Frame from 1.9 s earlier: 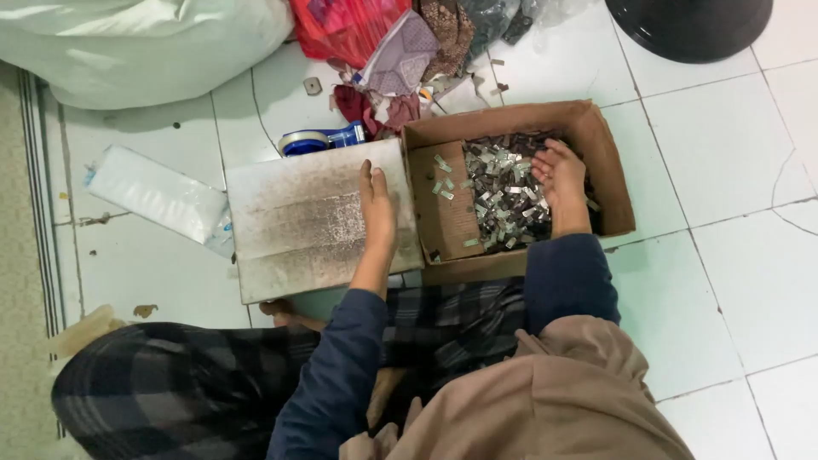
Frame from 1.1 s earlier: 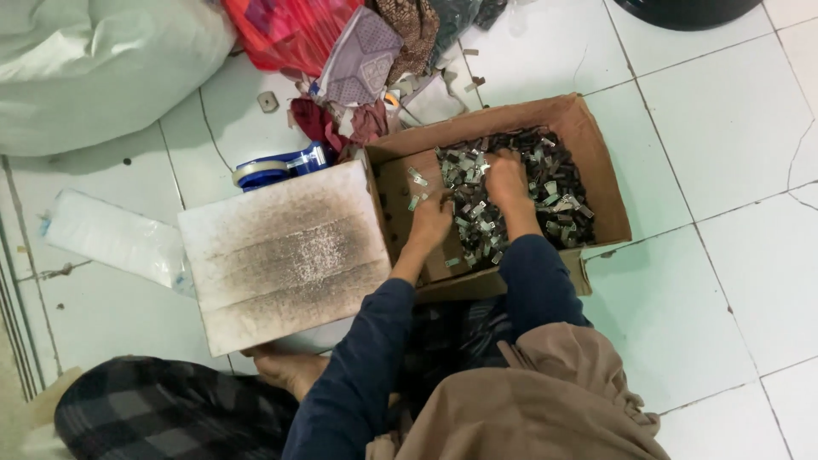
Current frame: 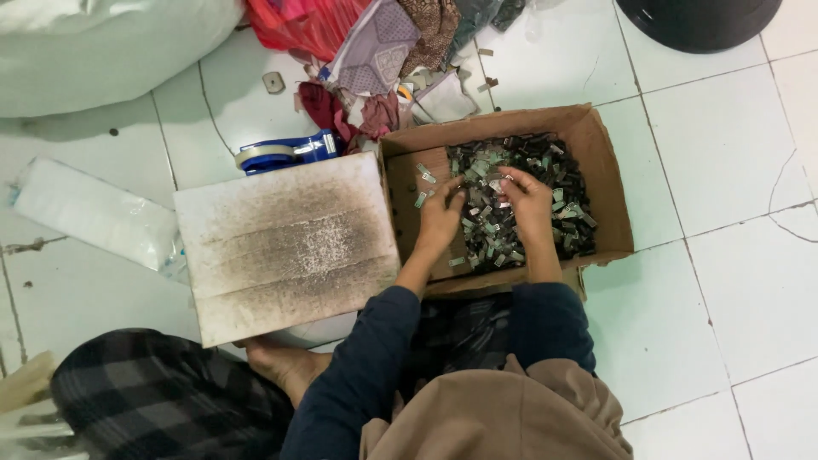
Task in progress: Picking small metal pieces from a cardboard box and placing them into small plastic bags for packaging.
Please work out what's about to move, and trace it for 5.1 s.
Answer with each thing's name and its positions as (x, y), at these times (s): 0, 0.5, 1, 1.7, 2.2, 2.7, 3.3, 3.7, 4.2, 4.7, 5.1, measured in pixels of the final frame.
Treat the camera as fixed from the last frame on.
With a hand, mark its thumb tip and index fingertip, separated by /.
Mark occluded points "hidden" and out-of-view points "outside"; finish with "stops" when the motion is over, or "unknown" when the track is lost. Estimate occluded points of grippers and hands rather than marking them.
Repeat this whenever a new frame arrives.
bunch of small metal plates: (486, 189) (459, 212) (442, 219) (342, 231) (296, 233) stops
left hand: (462, 193)/(462, 177) (451, 215)/(448, 201) (437, 228)/(435, 209) (325, 240)/(328, 221) (409, 227)/(421, 200) (429, 209)/(420, 192) (426, 203)/(423, 192) (426, 207)/(425, 202) (426, 207)/(422, 187) (422, 202)/(423, 194) (424, 208)/(426, 202)
right hand: (503, 182)/(502, 169) (470, 219)/(462, 198) (442, 229)/(436, 205) (336, 240)/(323, 225) (436, 194)/(433, 180) (450, 201)/(451, 197) (431, 194)/(429, 178) (433, 198)/(440, 191) (449, 185)/(449, 184) (440, 185)/(438, 185) (444, 183)/(440, 184)

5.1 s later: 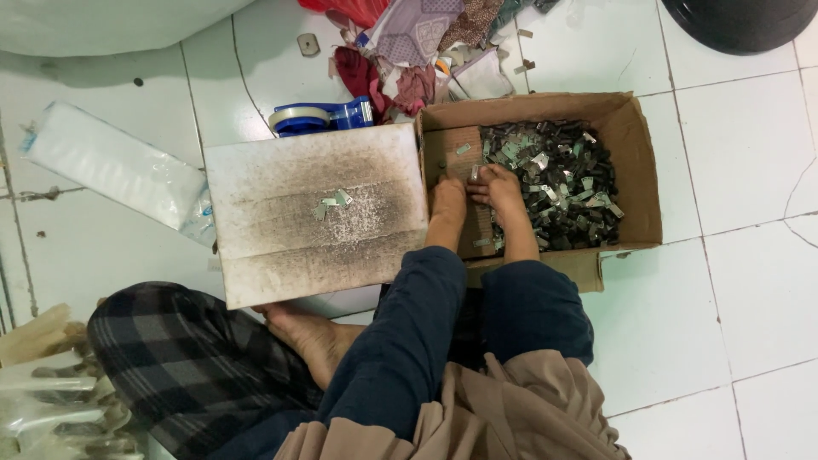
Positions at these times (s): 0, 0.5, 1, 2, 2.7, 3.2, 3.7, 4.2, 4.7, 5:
bunch of small metal plates: (477, 175) (483, 168) (482, 165) (497, 170) (448, 177) (351, 216) (338, 216) stops
left hand: (451, 191)/(453, 185) (453, 189)/(455, 186) (456, 186)/(456, 179) (453, 191)/(451, 177) (429, 185)/(429, 177) (306, 222)/(311, 207) (496, 227)/(505, 217) (471, 234)/(476, 223) (469, 233)/(470, 219) (473, 232)/(470, 214)
right hand: (481, 166)/(476, 167) (491, 163)/(486, 163) (490, 161)/(487, 161) (510, 144)/(490, 154) (459, 159)/(451, 156) (364, 211)/(354, 195) (533, 189)/(528, 179) (493, 206)/(504, 171) (504, 201)/(504, 196) (495, 203)/(501, 182)

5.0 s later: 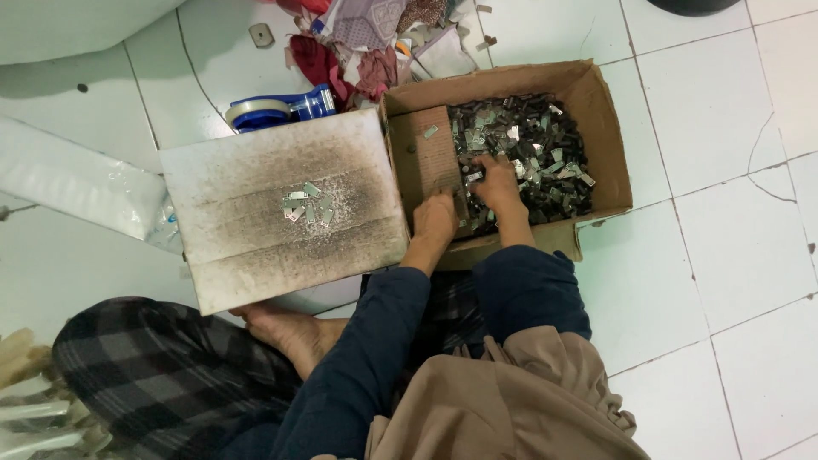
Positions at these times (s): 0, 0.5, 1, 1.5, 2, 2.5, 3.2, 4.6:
bunch of small metal plates: (474, 176) (484, 184) (472, 182) (468, 177) (461, 179) (455, 185) (457, 188) (343, 205)
left hand: (452, 215)/(448, 198) (453, 201)/(450, 192) (466, 181)/(468, 165) (458, 178)/(463, 164) (451, 171)/(451, 164) (450, 173)/(449, 166) (446, 174)/(453, 160) (284, 203)/(315, 167)
right hand: (472, 185)/(476, 163) (484, 177)/(486, 174) (473, 179)/(475, 174) (472, 173)/(473, 166) (470, 180)/(464, 167) (485, 190)/(485, 178) (492, 184)/(490, 185) (351, 218)/(336, 205)

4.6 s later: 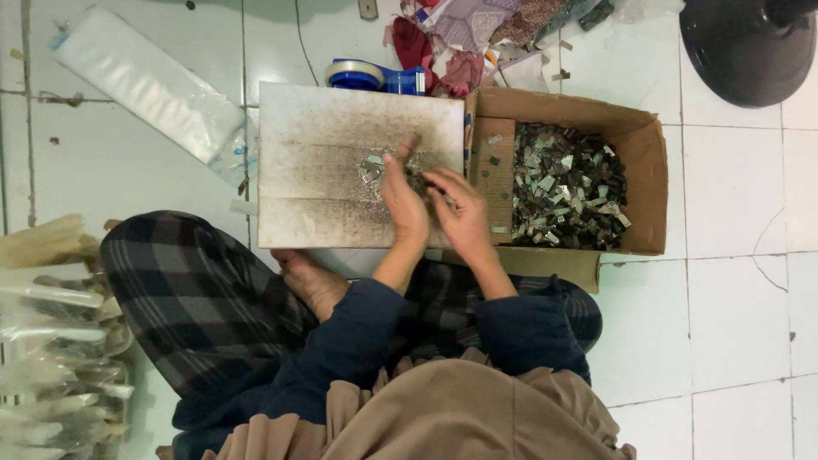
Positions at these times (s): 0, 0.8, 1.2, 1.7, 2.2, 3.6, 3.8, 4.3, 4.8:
bunch of small metal plates: (414, 179) (384, 172) stops
left hand: (385, 156)/(414, 134) (528, 185)/(522, 198) (528, 176)/(516, 186) (521, 174)/(509, 184) (523, 173)/(511, 183) (505, 166)/(522, 165) (504, 163)/(518, 161) (518, 178)/(523, 164) (505, 167)/(520, 167)
right hand: (432, 189)/(424, 173) (583, 195)/(578, 185) (542, 188)/(552, 172) (535, 194)/(539, 191) (528, 184)/(536, 161) (532, 191)/(529, 162) (538, 191)/(535, 160) (578, 185)/(575, 162) (543, 173)/(536, 152)

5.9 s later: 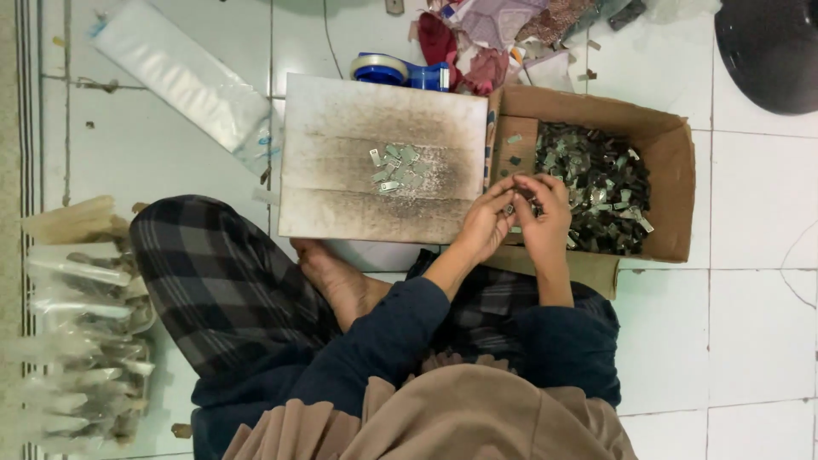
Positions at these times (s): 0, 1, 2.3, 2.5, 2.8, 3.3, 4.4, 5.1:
bunch of small metal plates: (513, 204) (401, 171) stops
left hand: (511, 191)/(517, 176) (538, 219)/(556, 187) (499, 206)/(494, 205) (500, 206)/(496, 204) (497, 204)/(495, 204) (497, 205)/(496, 205) (519, 205)/(535, 191) (513, 186)/(515, 186)
right hand: (518, 193)/(517, 175) (558, 187)/(557, 170) (544, 205)/(544, 173) (532, 195)/(535, 168) (561, 184)/(571, 165) (555, 176)/(558, 151) (533, 184)/(526, 159) (541, 179)/(553, 167)

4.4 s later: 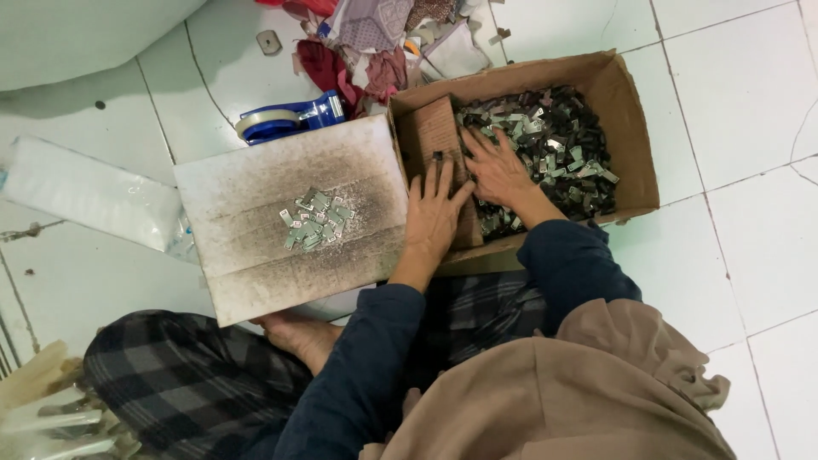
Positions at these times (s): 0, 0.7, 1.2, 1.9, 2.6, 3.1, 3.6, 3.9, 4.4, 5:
inner cardboard flap: (444, 156) (419, 155) stops
left hand: (457, 206)/(469, 185) (434, 196)/(436, 196) stops
right hand: (471, 173)/(454, 151) (484, 161)/(492, 144) (479, 144)/(476, 121) (454, 151)/(445, 145) (511, 163)/(512, 157) (518, 156)/(524, 148) (537, 163)/(540, 152) (485, 181)/(484, 174) (439, 157)/(447, 162) (504, 175)/(510, 178)

